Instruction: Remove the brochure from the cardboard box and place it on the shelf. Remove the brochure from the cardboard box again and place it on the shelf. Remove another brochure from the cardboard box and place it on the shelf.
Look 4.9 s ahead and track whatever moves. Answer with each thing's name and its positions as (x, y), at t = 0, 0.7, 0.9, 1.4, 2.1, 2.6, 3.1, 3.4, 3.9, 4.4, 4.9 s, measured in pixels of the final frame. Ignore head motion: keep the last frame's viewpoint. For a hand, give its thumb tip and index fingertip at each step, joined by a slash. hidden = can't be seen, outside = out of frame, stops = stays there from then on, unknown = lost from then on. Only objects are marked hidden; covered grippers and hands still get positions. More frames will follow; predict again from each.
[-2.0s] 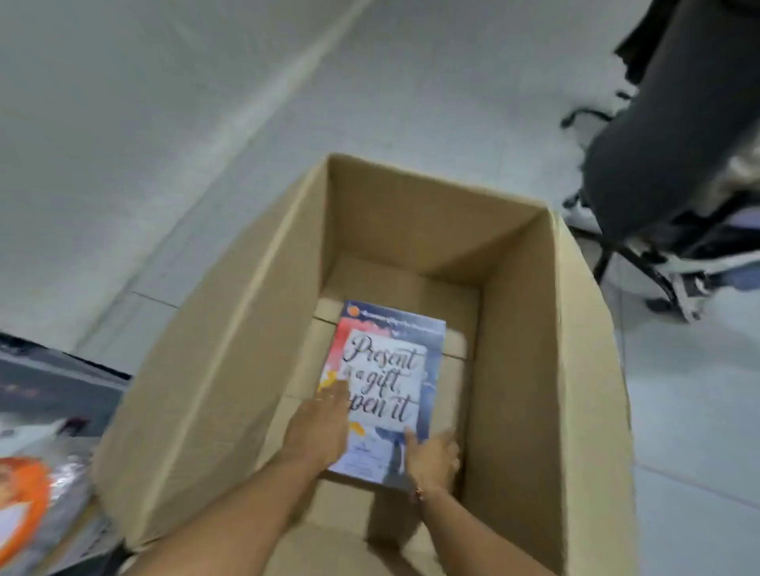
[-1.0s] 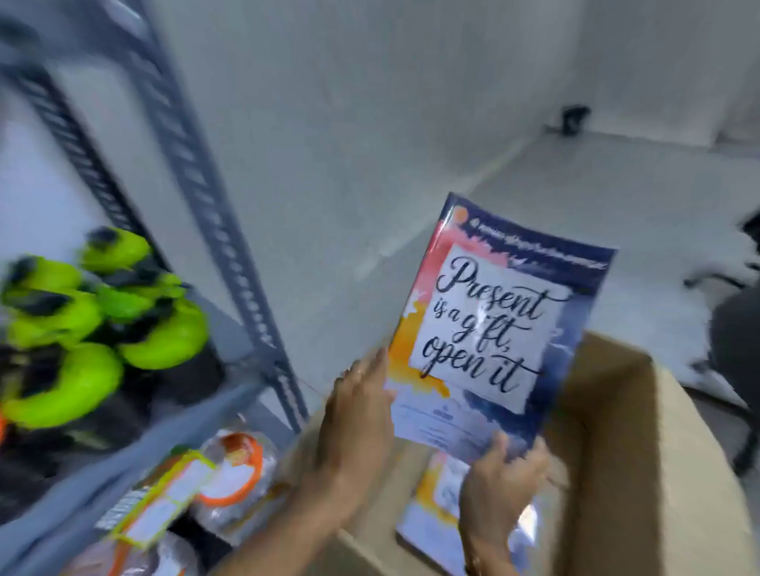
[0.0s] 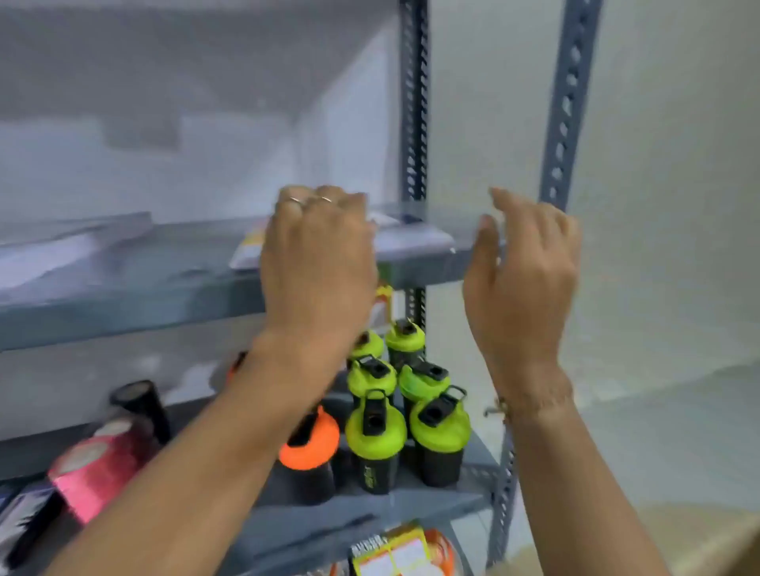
"Present is a gift" brochure: hidden outside outside outside (328, 196) (368, 238) hidden hidden hidden hidden hidden
sunset "find a way" brochure: hidden hidden hidden outside outside outside outside outside outside (292, 68) (318, 213)
left hand: (363, 223)/(355, 204) outside outside (611, 537)/(614, 505) (227, 226)/(229, 227) (572, 468)/(587, 471) outside outside outside/(640, 570) (221, 217)/(204, 183) (251, 209)/(261, 203)
right hand: (503, 217)/(501, 198) outside outside outside (418, 181)/(412, 192) (677, 504)/(659, 481) outside outside outside (458, 198)/(485, 161) (449, 197)/(437, 189)

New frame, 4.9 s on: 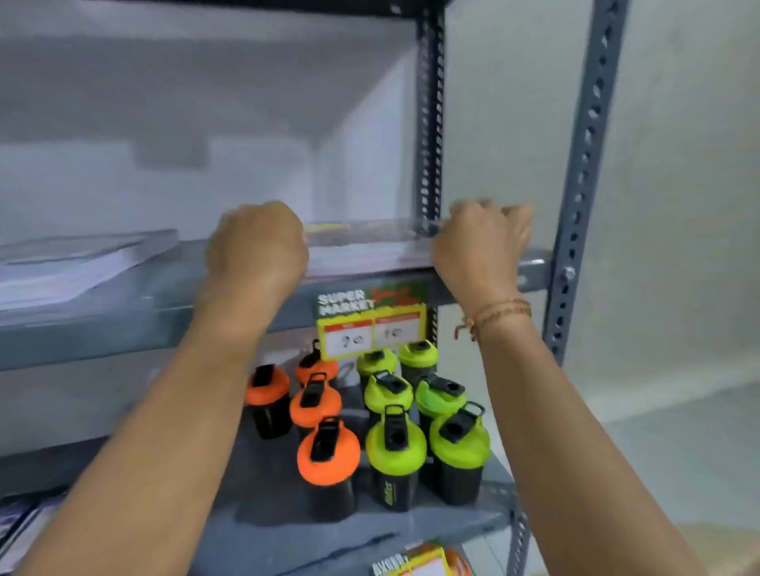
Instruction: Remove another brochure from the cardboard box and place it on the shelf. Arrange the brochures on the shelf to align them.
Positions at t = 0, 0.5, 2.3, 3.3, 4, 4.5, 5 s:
sunset "find a way" brochure: outside outside (497, 113) (357, 226) (359, 226) (365, 227) (358, 226)
left hand: (294, 232)/(300, 226) outside (326, 237)/(319, 199) (311, 247)/(308, 238) (296, 249)/(287, 233) (294, 256)/(282, 230) (290, 249)/(281, 221)
right hand: (481, 223)/(468, 215) outside (594, 232)/(665, 200) (424, 237)/(424, 230) (445, 244)/(453, 231) (453, 247)/(458, 227) (445, 242)/(451, 222)

